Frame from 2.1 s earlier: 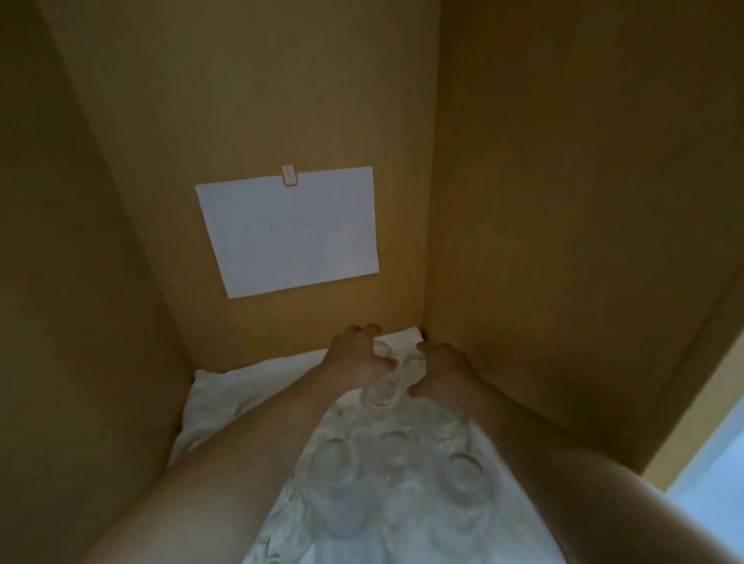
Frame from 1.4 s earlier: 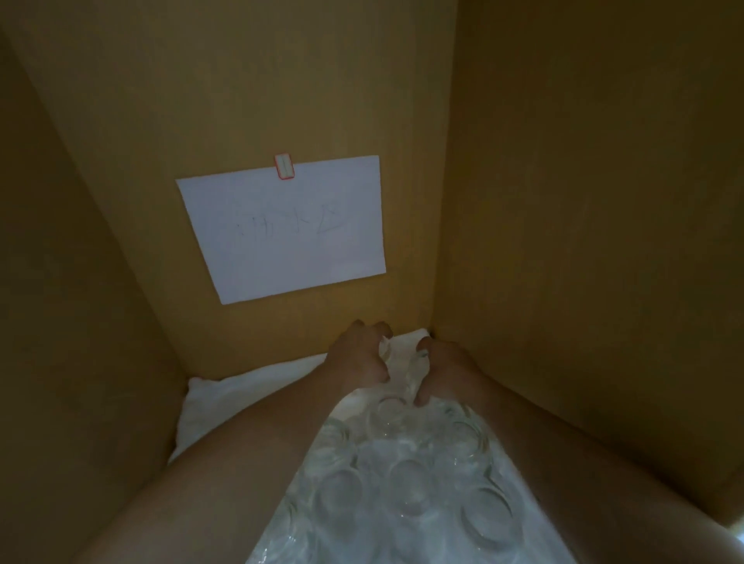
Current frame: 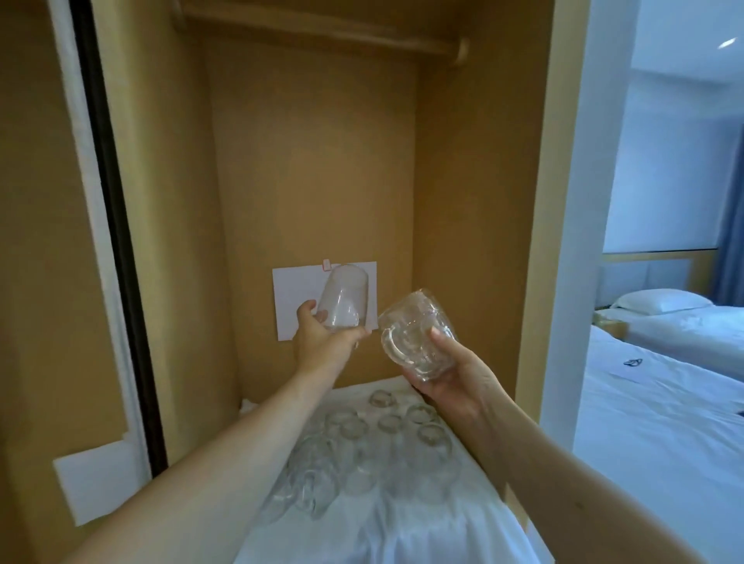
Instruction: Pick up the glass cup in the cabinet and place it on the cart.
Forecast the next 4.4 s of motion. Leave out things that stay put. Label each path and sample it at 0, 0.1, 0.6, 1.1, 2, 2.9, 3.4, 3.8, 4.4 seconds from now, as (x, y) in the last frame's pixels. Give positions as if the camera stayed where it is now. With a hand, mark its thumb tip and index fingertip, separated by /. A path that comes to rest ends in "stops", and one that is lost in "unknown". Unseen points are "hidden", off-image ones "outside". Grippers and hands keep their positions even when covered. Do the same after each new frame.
tall clear glass tumbler: (344, 299) (354, 304) (475, 305) (697, 330) outside outside outside outside hidden
clear glass mug with handle: (417, 335) (435, 338) (567, 350) outside outside outside outside hidden hidden
left hand: (368, 327)/(315, 298) (383, 336)/(325, 302) (512, 322)/(450, 288) outside/(652, 312) outside outside outside unknown
right hand: (424, 335)/(412, 330) (446, 336)/(427, 336) (583, 355)/(537, 342) outside outside outside outside unknown

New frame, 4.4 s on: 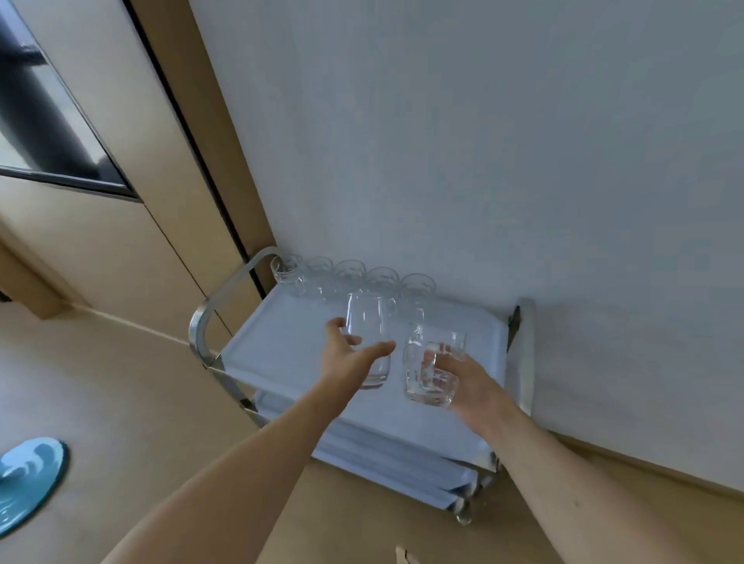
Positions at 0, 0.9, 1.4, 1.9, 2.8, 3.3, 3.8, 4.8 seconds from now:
tall clear glass tumbler: (369, 340) (388, 323) (398, 316) (398, 313) (391, 308) (354, 314) (310, 335) (280, 543)
clear glass mug with handle: (434, 365) (452, 364) (458, 337) (456, 320) (457, 307) stops
left hand: (394, 342)/(351, 320) (403, 337)/(377, 311) (413, 335)/(388, 310) (411, 333)/(389, 308) (404, 331)/(381, 300) (368, 341)/(343, 304) (330, 360)/(297, 317) outside/(272, 506)
right hand: (423, 351)/(413, 352) (422, 353)/(460, 336) (436, 337)/(467, 312) (448, 326)/(461, 293) (454, 313)/(460, 280) (410, 325)/(425, 285) (370, 368)/(387, 316) outside/(383, 494)

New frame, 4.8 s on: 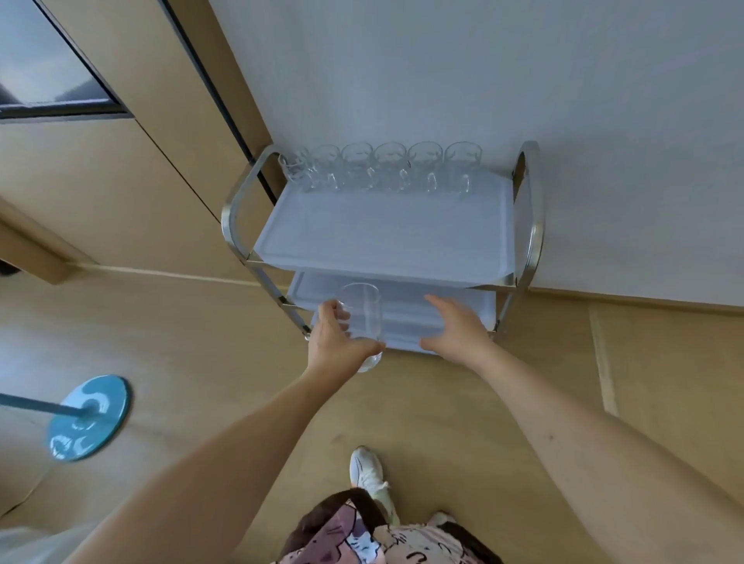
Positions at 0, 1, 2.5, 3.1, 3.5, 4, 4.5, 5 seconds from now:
tall clear glass tumbler: (359, 326) (216, 340) (325, 297) (338, 282) (347, 282) (363, 265) (375, 240) (378, 227)
left hand: (384, 344)/(346, 307) (243, 353)/(225, 326) (341, 306)/(323, 291) (351, 289)/(333, 270) (360, 289)/(343, 268) (346, 275)/(343, 265) (358, 269)/(354, 260) (357, 269)/(354, 262)
right hand: (420, 342)/(429, 295) (279, 375)/(310, 339) (354, 314)/(369, 294) (361, 307)/(373, 287) (348, 303)/(365, 281) (356, 282)/(375, 264) (369, 253)/(385, 248) (372, 240)/(387, 237)

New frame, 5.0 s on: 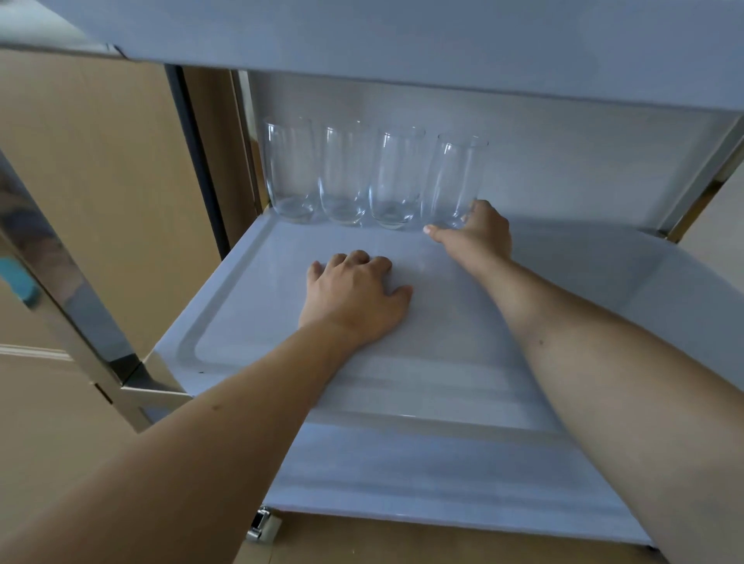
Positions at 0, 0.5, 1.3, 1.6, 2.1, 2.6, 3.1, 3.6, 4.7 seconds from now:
tall clear glass tumbler: (455, 184) (450, 177) (448, 208) hidden hidden hidden hidden hidden hidden
left hand: (405, 282)/(386, 272) (406, 282)/(386, 273) (408, 287)/(386, 268) (427, 328)/(407, 295) (498, 483)/(438, 372) unknown
right hand: (425, 226)/(462, 221) (422, 218)/(460, 212) (435, 264)/(470, 244) (451, 322)/(480, 290) (554, 465)/(579, 390) unknown

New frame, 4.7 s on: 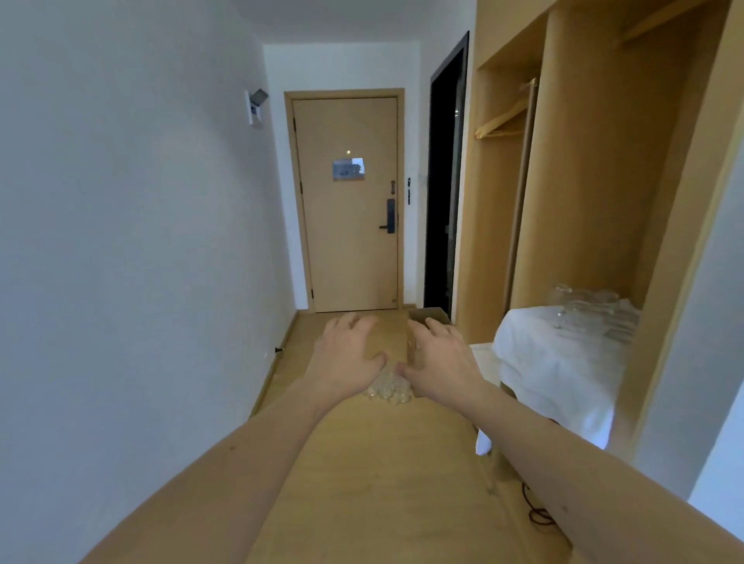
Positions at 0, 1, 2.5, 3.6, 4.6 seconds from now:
dimpled glass mug with handle: hidden hidden hidden (624, 305) (653, 292)
tall clear glass tumbler: hidden hidden (662, 335) (662, 335) (691, 304)
left hand: (385, 352)/(374, 316) (464, 295)/(463, 272) (540, 273)/(552, 263) (623, 308)/(638, 304) (653, 292)/(663, 286)
right hand: (394, 362)/(413, 318) (465, 312)/(486, 294) (541, 288)/(569, 279) (627, 312)/(662, 313) (656, 297)/(696, 292)

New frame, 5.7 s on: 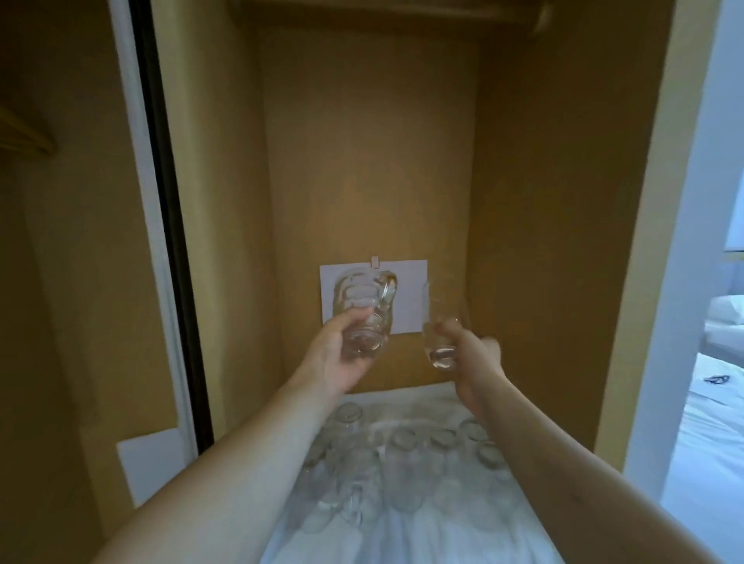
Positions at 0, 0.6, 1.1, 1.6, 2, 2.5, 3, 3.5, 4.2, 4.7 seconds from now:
dimpled glass mug with handle: (364, 309) (506, 341) outside outside outside hidden hidden hidden hidden hidden
tall clear glass tumbler: (444, 324) (597, 357) outside outside hidden hidden hidden hidden hidden hidden
left hand: (379, 316)/(372, 310) (536, 351)/(528, 342) outside outside unknown
right hand: (434, 328)/(452, 336) (555, 389)/(630, 348) outside outside unknown

